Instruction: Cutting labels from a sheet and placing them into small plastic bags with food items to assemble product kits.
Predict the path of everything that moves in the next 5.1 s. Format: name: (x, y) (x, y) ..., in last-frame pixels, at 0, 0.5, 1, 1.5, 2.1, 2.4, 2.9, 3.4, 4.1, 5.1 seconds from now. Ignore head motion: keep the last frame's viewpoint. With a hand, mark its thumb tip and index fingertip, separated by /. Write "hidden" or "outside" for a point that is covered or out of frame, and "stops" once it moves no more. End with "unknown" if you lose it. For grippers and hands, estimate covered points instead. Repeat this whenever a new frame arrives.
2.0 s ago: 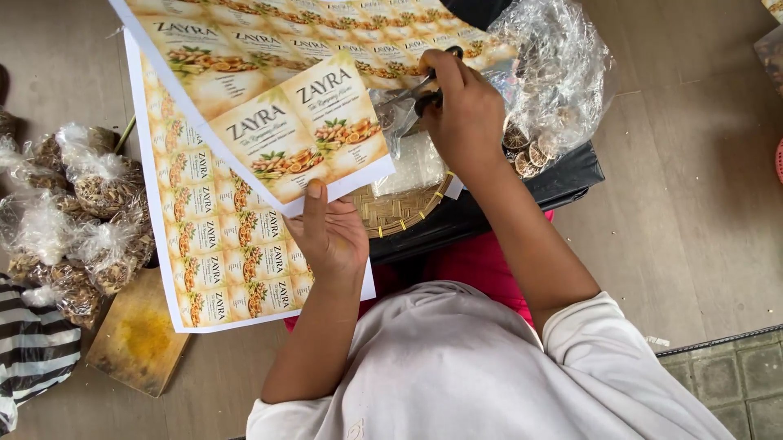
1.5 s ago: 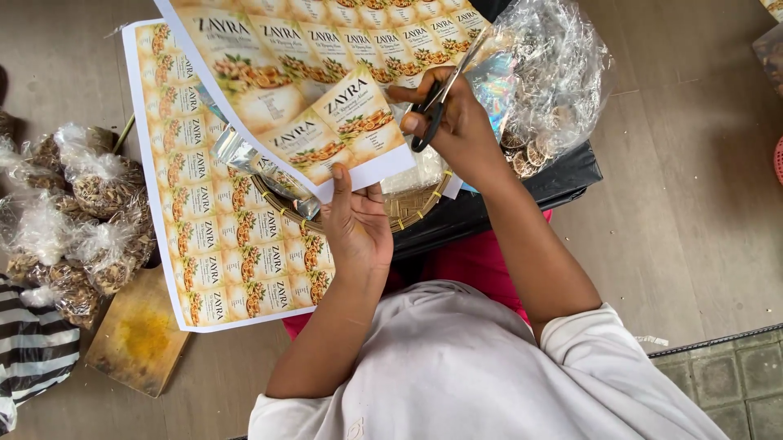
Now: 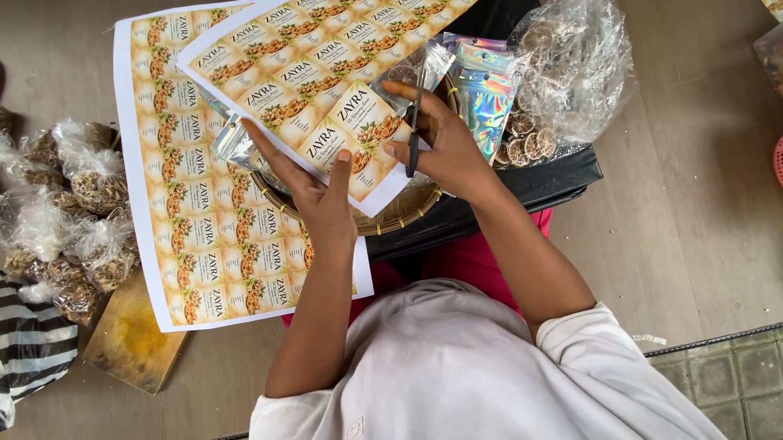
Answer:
black-handled scissors: (416, 120) (515, 87) (514, 86) (502, 85) (458, 182) (418, 213) (403, 208) (437, 183) (355, 97) (406, 78)
partly cut ZAYRA label sheet: (324, 67) (332, 59) (331, 51) (329, 52) (323, 51) (320, 54) (372, 46) (362, 47) (336, 76) (334, 84)
clear bag of dried citrus slices: (568, 78) (568, 78) (559, 67) (556, 62) (539, 89) stops
left hand: (344, 144)/(247, 123) (360, 161)/(335, 135) (343, 155)/(305, 128) (357, 157)/(318, 125) (334, 148)/(306, 123) (335, 149)/(309, 124) (364, 162)/(321, 112) (343, 163)/(298, 130) (396, 237)/(382, 194) (364, 216)/(355, 201)
right hand: (385, 143)/(386, 89) (483, 69)/(535, 19) (495, 106)/(506, 88) (480, 107)/(506, 61) (438, 209)/(429, 173) (399, 237)/(396, 209) (380, 226)/(381, 204) (404, 196)/(412, 159) (350, 124)/(352, 81) (390, 98)/(370, 68)

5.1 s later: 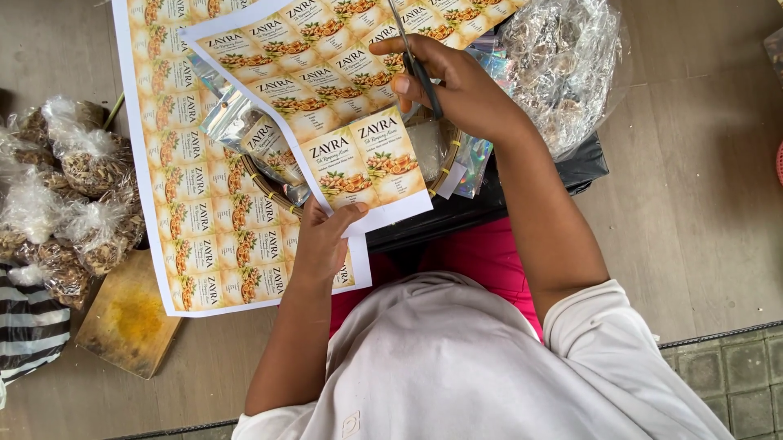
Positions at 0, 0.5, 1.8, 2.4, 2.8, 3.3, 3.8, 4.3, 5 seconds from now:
black-handled scissors: (414, 64) (447, 121) (413, 218) (414, 217) (412, 216) stops
partly cut ZAYRA label sheet: (336, 67) (326, 59) (329, 57) (331, 53) (329, 53) (329, 52) (332, 53) stops
left hand: (364, 206)/(355, 191) (359, 189)/(345, 165) (376, 181)/(340, 135) (371, 188)/(341, 143) (380, 185)/(352, 146) (380, 188)/(354, 148) (383, 188)/(361, 145) (383, 193)/(363, 149) (385, 194)/(367, 150)
right hand: (396, 84)/(376, 51) (434, 149)/(423, 112) (400, 240)/(394, 200) (402, 242)/(397, 206) (397, 240)/(396, 214) (397, 242)/(395, 227) (395, 236)/(393, 226) stops

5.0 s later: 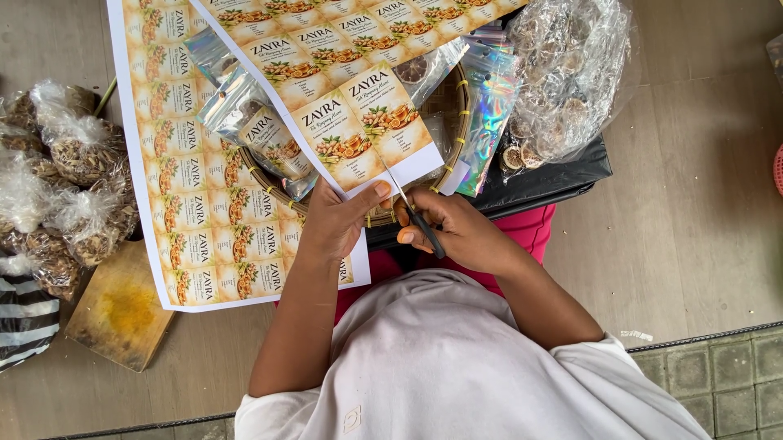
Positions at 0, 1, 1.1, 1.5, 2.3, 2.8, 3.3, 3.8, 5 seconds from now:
partly cut ZAYRA label sheet: (340, 39) (347, 30) (353, 28) (359, 26) (361, 28) (362, 27) (357, 31) (359, 35) (359, 39)
left hand: (388, 190)/(370, 144) (388, 188)/(379, 145) (393, 190)/(384, 145) (393, 190)/(385, 147) (396, 193)/(390, 148) (404, 190)/(394, 144) (393, 181)/(379, 131) (401, 192)/(387, 134) (395, 207)/(388, 144)

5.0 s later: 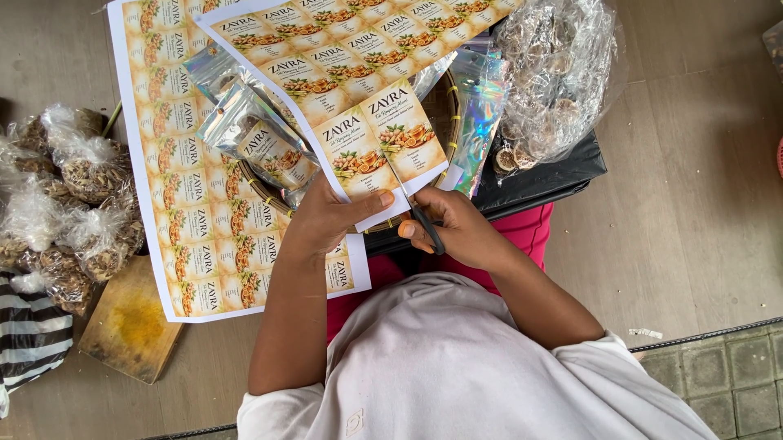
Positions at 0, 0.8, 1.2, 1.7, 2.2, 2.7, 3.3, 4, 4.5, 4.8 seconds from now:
left hand: (390, 212)/(381, 151) (394, 207)/(383, 143) (394, 208)/(381, 144) (392, 208)/(380, 145) (393, 209)/(385, 152) (394, 215)/(389, 160) (391, 215)/(386, 156) (340, 151)/(344, 190) (338, 153)/(347, 187) (342, 157)/(352, 185)

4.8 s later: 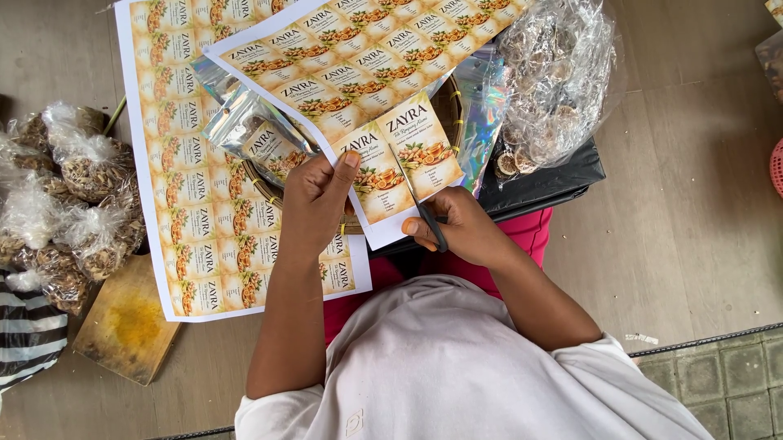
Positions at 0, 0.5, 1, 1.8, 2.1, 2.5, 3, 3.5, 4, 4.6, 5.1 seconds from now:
partly cut ZAYRA label sheet: (355, 65) (355, 67) (355, 67) (353, 68) (353, 69) (354, 72) (354, 73) (354, 76) (354, 77) (356, 76) (271, 57)
single cut ZAYRA label: hidden hidden hidden hidden hidden hidden hidden hidden (426, 168) (418, 162) (413, 152)
left hand: (346, 159)/(355, 186) (351, 161)/(359, 190) (351, 159)/(358, 193) (355, 159)/(360, 193) (358, 159)/(363, 194) (360, 162)/(358, 201) (363, 165)/(357, 207) (362, 169)/(358, 210) (364, 173)/(354, 213) (357, 169)/(352, 208) (218, 150)/(202, 121)
right hand: (403, 225)/(399, 228) (400, 226)/(404, 234) (395, 221)/(397, 236) (392, 222)/(398, 235) (391, 221)/(396, 229) (395, 217)/(398, 223) (395, 213)/(396, 200) (394, 216)/(395, 204) (393, 220)/(397, 214) (392, 204)/(403, 218) (390, 192)/(409, 206)

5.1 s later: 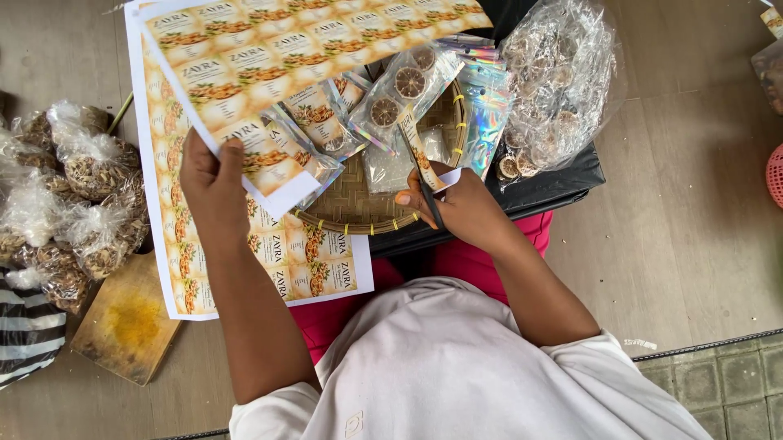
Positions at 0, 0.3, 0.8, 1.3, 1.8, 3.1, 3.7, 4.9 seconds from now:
black-handled scissors: (425, 187) (421, 183) (409, 187) (412, 188) (415, 189) (354, 205) (350, 208) (371, 205)
partly cut ZAYRA label sheet: (281, 59) (248, 69) (206, 65) (191, 74) (183, 88) (185, 165) (170, 171) (202, 147)
single cut ZAYRA label: (420, 154) (417, 154) (406, 159) (407, 156) (408, 158) (354, 187) (348, 191) (371, 181)
left hand: (227, 149)/(212, 120) (244, 163)/(187, 131) (230, 158)/(194, 129) (242, 176)/(215, 152) (241, 164)/(205, 151) (250, 179)/(226, 156) (251, 189)/(229, 154) (351, 169)/(378, 166)
right hand: (397, 193)/(415, 206) (396, 188)/(415, 200) (386, 193)/(403, 200) (386, 192)/(401, 198) (388, 194)/(401, 200) (330, 219)/(351, 205) (333, 228)/(349, 208) (349, 251)/(362, 217)

